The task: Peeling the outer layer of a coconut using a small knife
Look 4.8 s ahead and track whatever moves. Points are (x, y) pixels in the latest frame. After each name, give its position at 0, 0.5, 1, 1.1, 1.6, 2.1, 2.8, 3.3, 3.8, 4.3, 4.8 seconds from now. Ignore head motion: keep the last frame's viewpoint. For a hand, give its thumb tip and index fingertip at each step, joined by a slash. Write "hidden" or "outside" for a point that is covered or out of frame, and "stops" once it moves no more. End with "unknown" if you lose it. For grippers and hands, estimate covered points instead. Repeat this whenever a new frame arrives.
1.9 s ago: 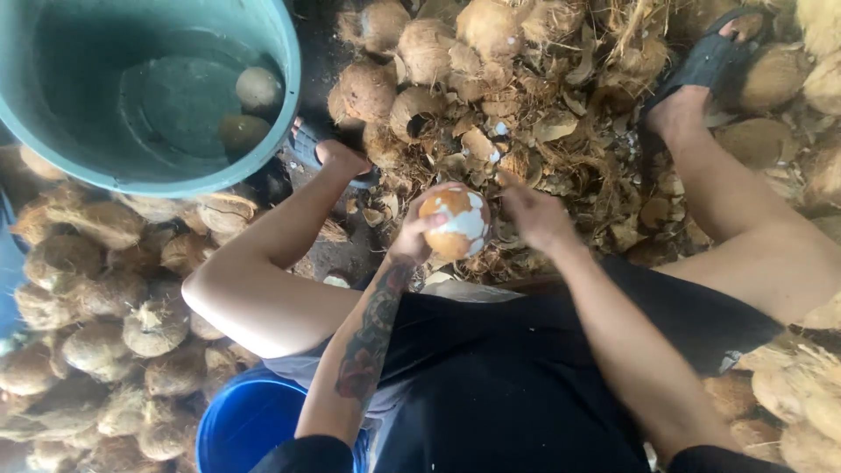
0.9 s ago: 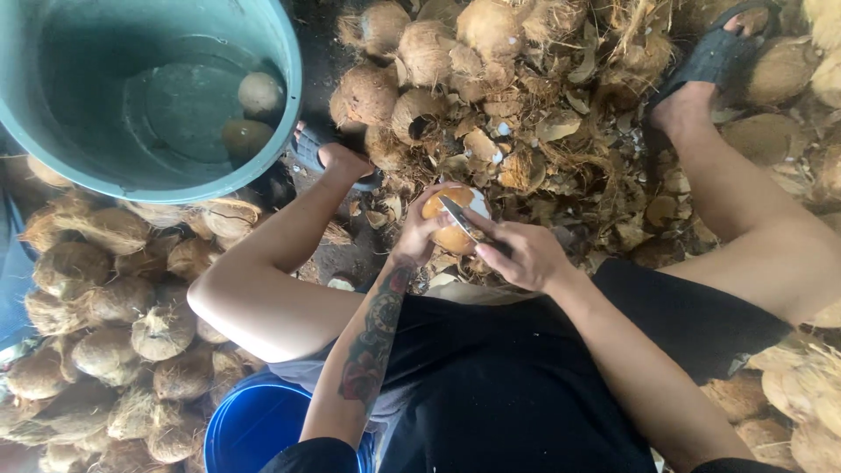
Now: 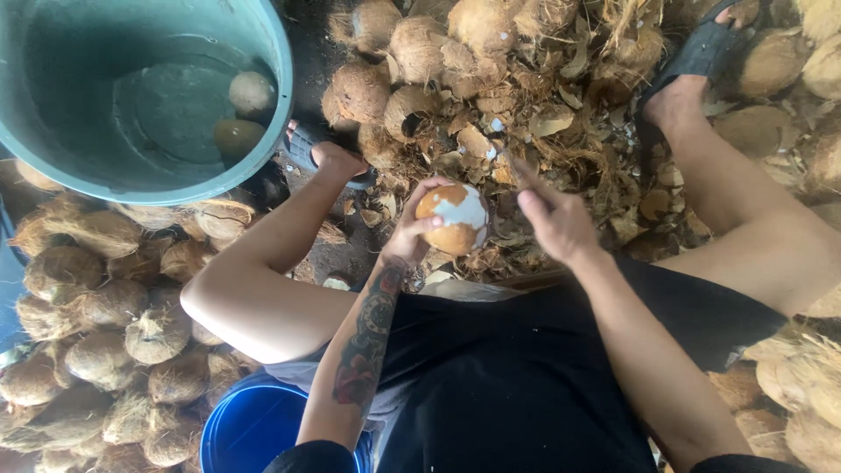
small knife: (524, 177) (470, 217) (464, 217) (465, 219) (485, 203) (511, 188) (487, 207) (471, 222) (456, 226) (514, 186) (494, 194)
left hand: (442, 220)/(450, 181) (456, 218)/(456, 181) (454, 223)/(453, 180) (455, 224)/(454, 181) (452, 230)/(453, 182) (445, 243)/(458, 185) (446, 240)/(456, 184) (459, 235)/(462, 185) (464, 235)/(459, 188) (461, 243)/(462, 187) (457, 248)/(462, 190)
right hand: (519, 198)/(509, 164) (478, 242)/(474, 219) (487, 236)/(468, 202) (489, 237)/(472, 231) (496, 224)/(477, 193) (512, 200)/(501, 187) (501, 231)/(483, 199) (496, 254)/(471, 221) (488, 226)/(477, 199) (524, 210)/(510, 188) (506, 219)/(492, 191)

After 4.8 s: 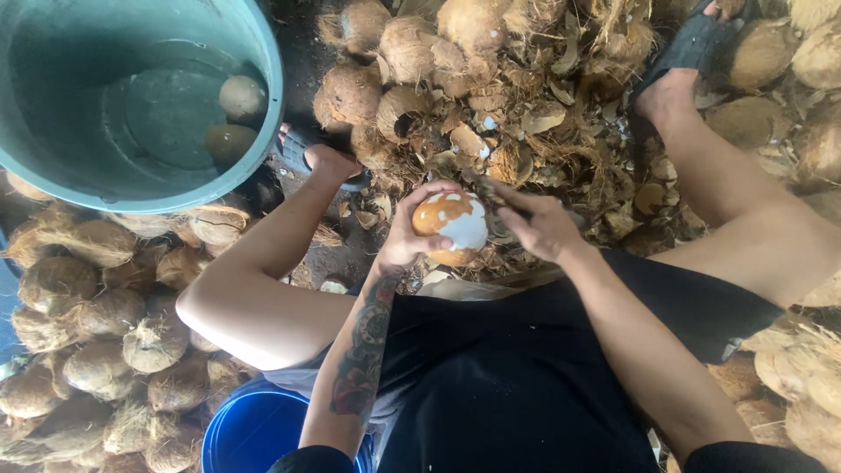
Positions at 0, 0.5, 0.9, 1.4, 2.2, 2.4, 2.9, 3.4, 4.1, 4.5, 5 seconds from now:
small knife: (490, 193) (475, 197) (458, 224) (501, 192) (476, 214) (458, 227) (471, 212) (474, 211) (479, 218) (470, 218) (503, 182)
left hand: (454, 248)/(457, 190) (447, 247)/(454, 190) (467, 240)/(460, 190) (456, 246)/(457, 189) (462, 238)/(459, 185) (460, 245)/(458, 191) (460, 222)/(458, 194) (465, 246)/(466, 209) (462, 248)/(469, 204) (471, 241)/(464, 194) (463, 255)/(465, 200)
right hand: (503, 218)/(488, 189) (490, 223)/(472, 197) (480, 243)/(467, 248) (503, 211)/(490, 187) (485, 247)/(477, 238) (476, 248)/(458, 219) (482, 236)/(465, 211) (495, 229)/(484, 208) (481, 235)/(471, 229) (476, 239)/(463, 210) (506, 193)/(496, 173)

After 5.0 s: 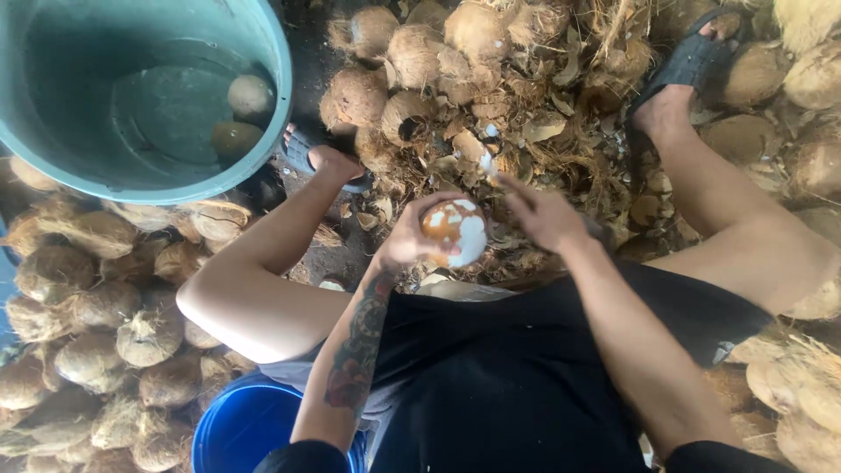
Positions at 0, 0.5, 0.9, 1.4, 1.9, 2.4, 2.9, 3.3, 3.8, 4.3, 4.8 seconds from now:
partly peeled coconut: (453, 233) (455, 225) (462, 230) (456, 226) (453, 216) (448, 211) (453, 221) (452, 224) (438, 200) (440, 215) (444, 217)
small knife: (505, 185) (459, 229) (502, 197) (498, 196) (471, 212) (471, 206) (480, 199) (474, 217) (466, 220) (479, 217) (482, 201)
left hand: (464, 254)/(467, 201) (466, 247)/(461, 195) (472, 256)/(468, 201) (471, 253)/(461, 197) (470, 236)/(452, 185) (469, 238)/(447, 187) (468, 244)/(458, 191) (456, 239)/(460, 192) (417, 192)/(427, 182) (434, 202)/(445, 185) (418, 193)/(439, 182)
right hand: (507, 196)/(498, 177) (474, 249)/(464, 220) (498, 224)/(484, 194) (491, 208)/(493, 205) (487, 215)/(484, 210) (479, 232)/(469, 213) (478, 226)/(470, 216) (484, 245)/(470, 225) (463, 241)/(460, 217) (475, 241)/(458, 211) (486, 218)/(472, 183)

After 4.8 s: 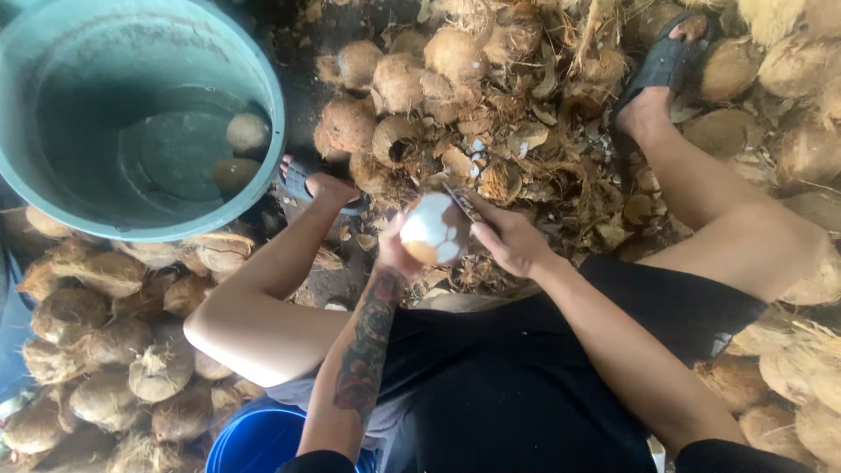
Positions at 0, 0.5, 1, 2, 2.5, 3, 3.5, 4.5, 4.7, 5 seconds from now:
small knife: (469, 210) (451, 219) (463, 217) (446, 231) (445, 221) (470, 223) (488, 189) (517, 179) (495, 199) (454, 232)
left hand: (407, 208)/(428, 196) (415, 203)/(438, 199) (421, 198)/(434, 198) (405, 198)/(422, 198) (406, 198)/(433, 198) (412, 197)/(438, 195) (412, 205)/(436, 198) (391, 201)/(439, 198) (414, 208)/(439, 208) (437, 217)/(432, 205)
right hand: (474, 226)/(458, 194) (454, 236)/(446, 202) (460, 235)/(460, 233) (444, 246)/(440, 231) (447, 235)/(445, 212) (468, 238)/(455, 225) (468, 183)/(470, 182) (509, 180)/(510, 186) (478, 211)/(481, 226) (459, 252)/(447, 212)

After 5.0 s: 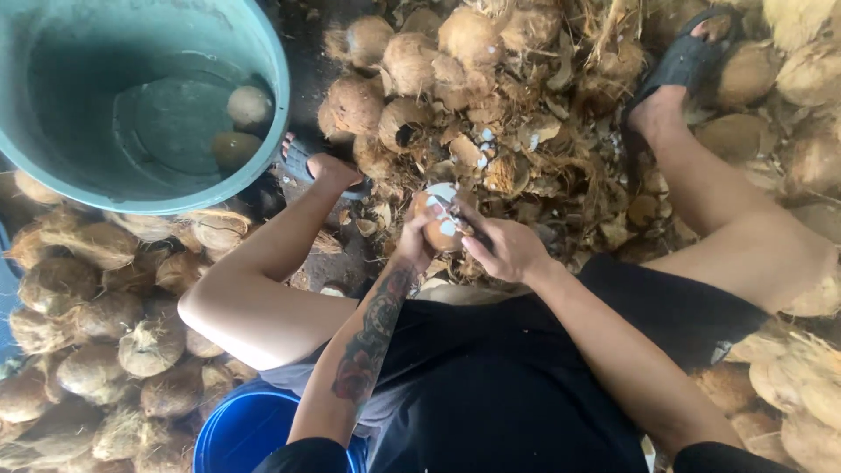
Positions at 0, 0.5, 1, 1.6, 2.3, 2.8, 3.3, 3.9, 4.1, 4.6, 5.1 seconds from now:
partly peeled coconut: (444, 217) (445, 217) (449, 217) (454, 221) (444, 219) (448, 223) (445, 215) (436, 205) (438, 207) (429, 203) (430, 209)
small knife: (461, 223) (465, 221) (482, 216) (515, 182) (469, 211) (508, 182) (471, 211) (471, 190) (468, 207) stops
left hand: (444, 207)/(439, 193) (442, 204)/(437, 190) (452, 210)/(444, 185) (462, 224)/(450, 182) (447, 212)/(440, 182) (452, 236)/(447, 181) (474, 222)/(442, 173) (455, 225)/(424, 173) (456, 227)/(424, 177) (441, 220)/(410, 170) (440, 223)/(410, 177)
right hand: (465, 244)/(455, 202) (468, 239)/(461, 198) (484, 233)/(465, 199) (515, 192)/(505, 165) (476, 231)/(462, 195) (492, 187)/(485, 190) (474, 230)/(462, 192) (481, 220)/(465, 186) (476, 227)/(460, 194) (479, 221)/(463, 186) (475, 217)/(459, 188)

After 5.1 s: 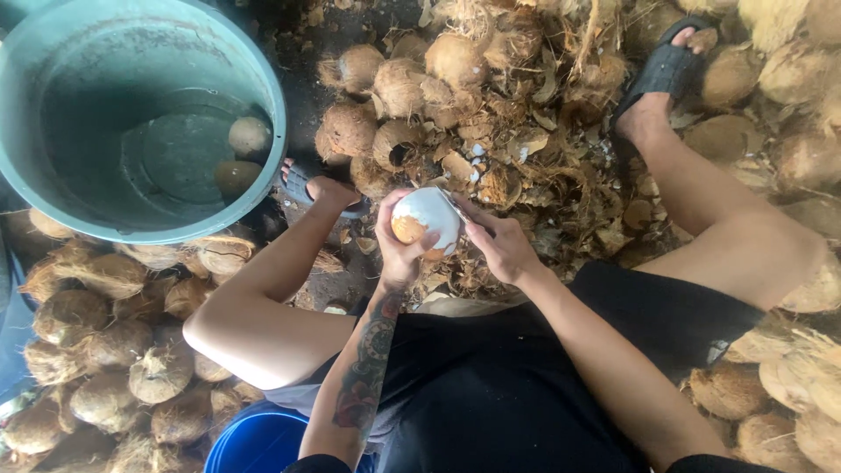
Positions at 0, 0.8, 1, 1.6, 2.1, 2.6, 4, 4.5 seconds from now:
small knife: (464, 214) (464, 220) (476, 200) (444, 241) (465, 201) (448, 244) (465, 223) (460, 248)
left hand: (435, 236)/(405, 192) (415, 218)/(421, 180) (406, 211)/(434, 178) (408, 200)/(430, 196) (406, 195)/(433, 190) (409, 200)/(437, 201) (405, 199)/(442, 193) (411, 204)/(439, 201)
right hand: (469, 228)/(453, 201) (472, 238)/(458, 203) (477, 211)/(468, 185) (446, 277)/(435, 261) (470, 199)/(468, 230) (451, 267)/(446, 252) (476, 240)/(458, 230) (459, 268)/(463, 257)

